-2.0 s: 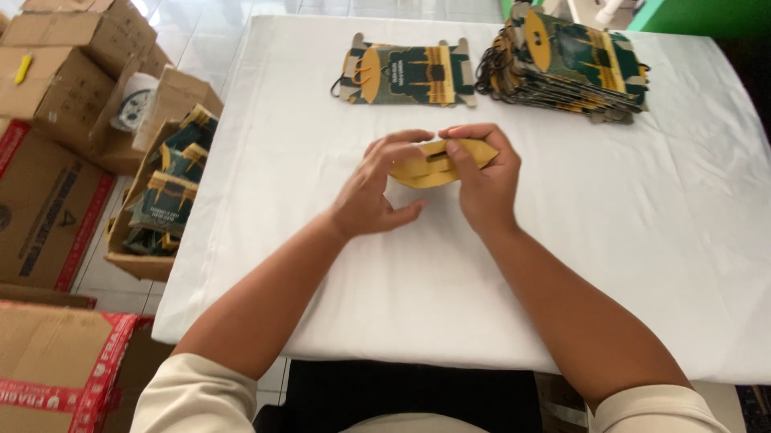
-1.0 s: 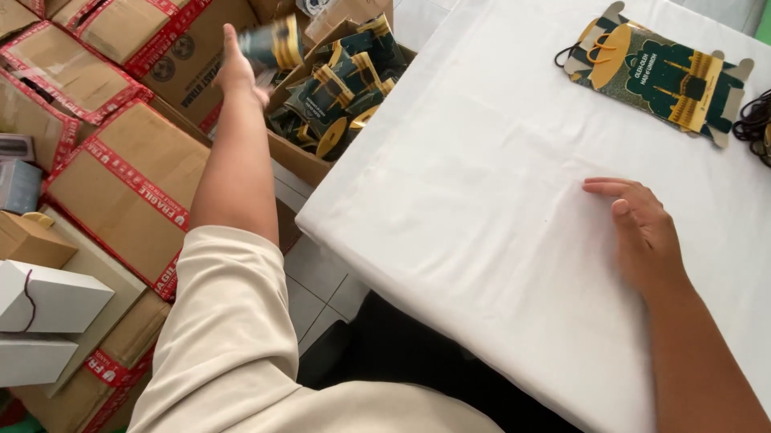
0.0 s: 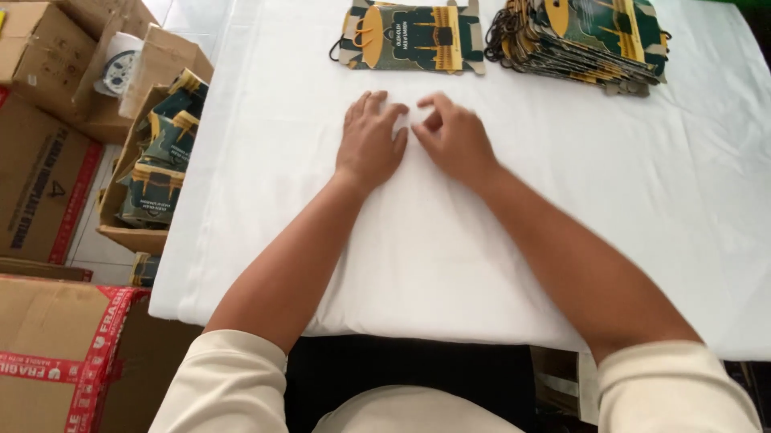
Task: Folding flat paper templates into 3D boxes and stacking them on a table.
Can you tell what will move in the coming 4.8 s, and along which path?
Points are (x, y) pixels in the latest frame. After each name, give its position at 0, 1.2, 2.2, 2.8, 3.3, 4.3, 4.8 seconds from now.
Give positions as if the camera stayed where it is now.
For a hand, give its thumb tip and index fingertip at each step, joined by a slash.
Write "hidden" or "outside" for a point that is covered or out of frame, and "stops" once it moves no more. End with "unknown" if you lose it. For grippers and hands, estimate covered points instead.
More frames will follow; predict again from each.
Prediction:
green and yellow paper gift box: (410, 37) (413, 94) (439, 122) (432, 116) (442, 129) (447, 115) (432, 126)
left hand: (404, 131)/(406, 111) (383, 100)/(384, 82) (416, 129)/(401, 107) (448, 127)/(396, 72) (451, 131)/(430, 93) (463, 158)/(413, 75) (406, 120)/(413, 105)
right hand: (416, 128)/(419, 107) (455, 110)/(461, 93) (462, 123)/(486, 148) (438, 142)/(460, 146) (429, 164)/(443, 151) (463, 125)/(464, 92) (454, 133)/(436, 107)

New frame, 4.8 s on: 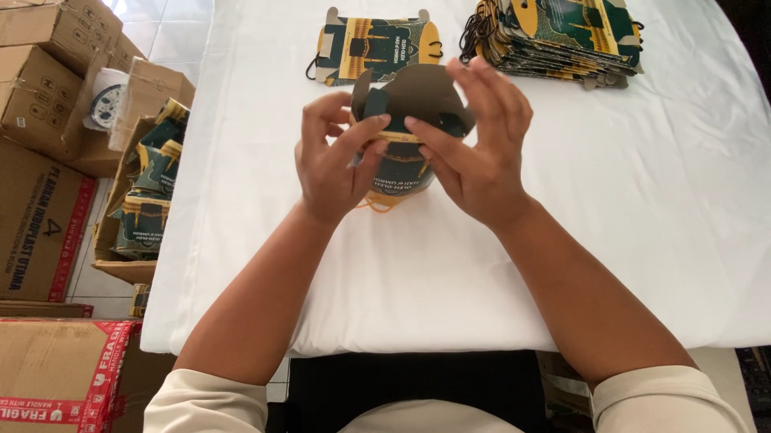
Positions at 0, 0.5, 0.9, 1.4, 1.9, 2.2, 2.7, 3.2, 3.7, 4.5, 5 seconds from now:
green and yellow paper gift box: (404, 138) (398, 135) (395, 129) (411, 120) (414, 124) (411, 124) (414, 117) (409, 121) (407, 123) (413, 115) (420, 126)
left hand: (377, 134)/(382, 119) (353, 125)/(352, 122) (386, 128)/(403, 107) (398, 151)/(397, 117) (393, 159)/(399, 147) (394, 157)/(399, 145) (371, 127)/(364, 90) (419, 175)/(410, 140) (412, 167)/(403, 136) (386, 140)/(364, 122) (398, 144)/(376, 144)
right hand: (424, 144)/(405, 119) (446, 118)/(441, 107) (431, 152)/(427, 124) (423, 146)/(428, 126) (418, 155)/(419, 140) (414, 154)/(410, 139) (461, 108)/(460, 90) (419, 168)/(407, 134) (425, 149)/(434, 135) (479, 114)/(467, 98) (408, 144)/(421, 147)

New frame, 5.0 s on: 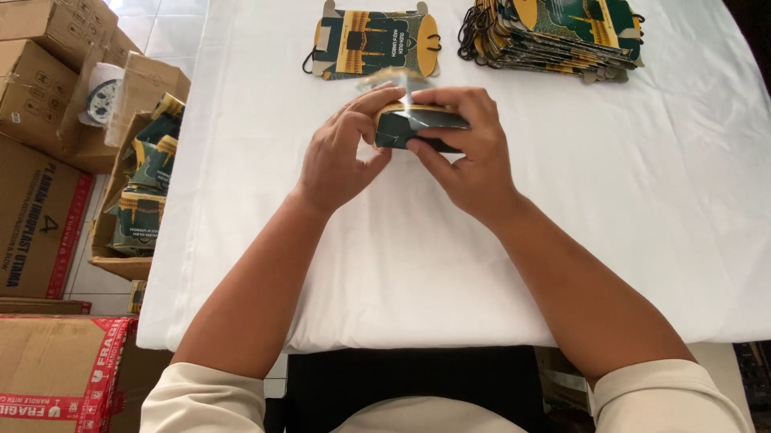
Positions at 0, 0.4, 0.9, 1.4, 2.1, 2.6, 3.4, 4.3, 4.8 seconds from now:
green and yellow paper gift box: (418, 120) (423, 131) (428, 127) (412, 118) (402, 127) (391, 119) (396, 103) (417, 142) (423, 148)
left hand: (396, 139)/(373, 139) (411, 154)/(381, 149) (404, 154)/(379, 152) (381, 137)/(363, 120) (419, 149)/(416, 132) (405, 137)/(403, 128) (372, 126)/(366, 97) (420, 195)/(407, 148) (421, 199)/(411, 151)
right hand: (405, 139)/(419, 142) (427, 121)/(424, 126) (428, 137)/(433, 150) (461, 125)/(426, 102) (421, 134)/(405, 112) (413, 141)/(412, 118) (431, 129)/(448, 85) (436, 146)/(430, 83) (451, 123)/(451, 92)

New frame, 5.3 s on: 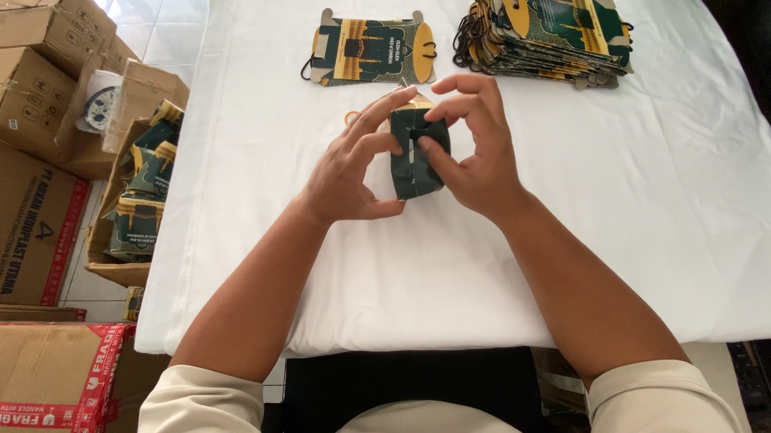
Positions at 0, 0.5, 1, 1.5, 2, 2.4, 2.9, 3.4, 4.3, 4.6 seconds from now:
green and yellow paper gift box: (417, 149) (415, 142) (389, 127) (405, 136) (395, 86) (421, 83) (398, 124) (400, 130) (411, 131) (405, 128)
left hand: (410, 193)/(396, 153) (415, 182)/(404, 145) (395, 152)/(359, 96) (403, 166)/(378, 116) (377, 122)/(341, 86) (416, 150)/(395, 115) (414, 170)/(368, 89) (417, 168)/(379, 99) (421, 170)/(378, 94) (420, 168)/(363, 85)
right hand: (426, 136)/(431, 118) (431, 137)/(438, 105) (404, 153)/(424, 92) (413, 159)/(427, 118) (419, 156)/(445, 121) (448, 99)/(462, 74) (434, 145)/(419, 80) (432, 139)/(424, 141) (475, 118)/(486, 112) (449, 124)/(450, 79)

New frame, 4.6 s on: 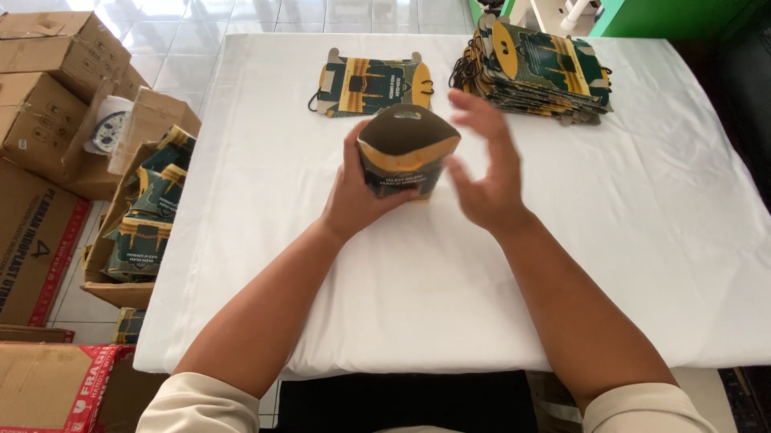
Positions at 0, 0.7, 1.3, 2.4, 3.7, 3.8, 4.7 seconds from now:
green and yellow paper gift box: (406, 156) (401, 159) (401, 159) (403, 165) (334, 93) (248, 93) (49, 247)
left hand: (419, 193)/(368, 118) (386, 159)/(376, 141) (385, 153)/(376, 132) (397, 150)/(405, 138) (305, 129)/(284, 105) (230, 121)/(205, 106) (150, 164)/(138, 164)
right hand: (447, 154)/(448, 115) (427, 155)/(429, 134) (435, 150)/(436, 104) (417, 156)/(404, 131) (406, 184)/(435, 121) (406, 185)/(429, 125) (391, 196)/(391, 159)

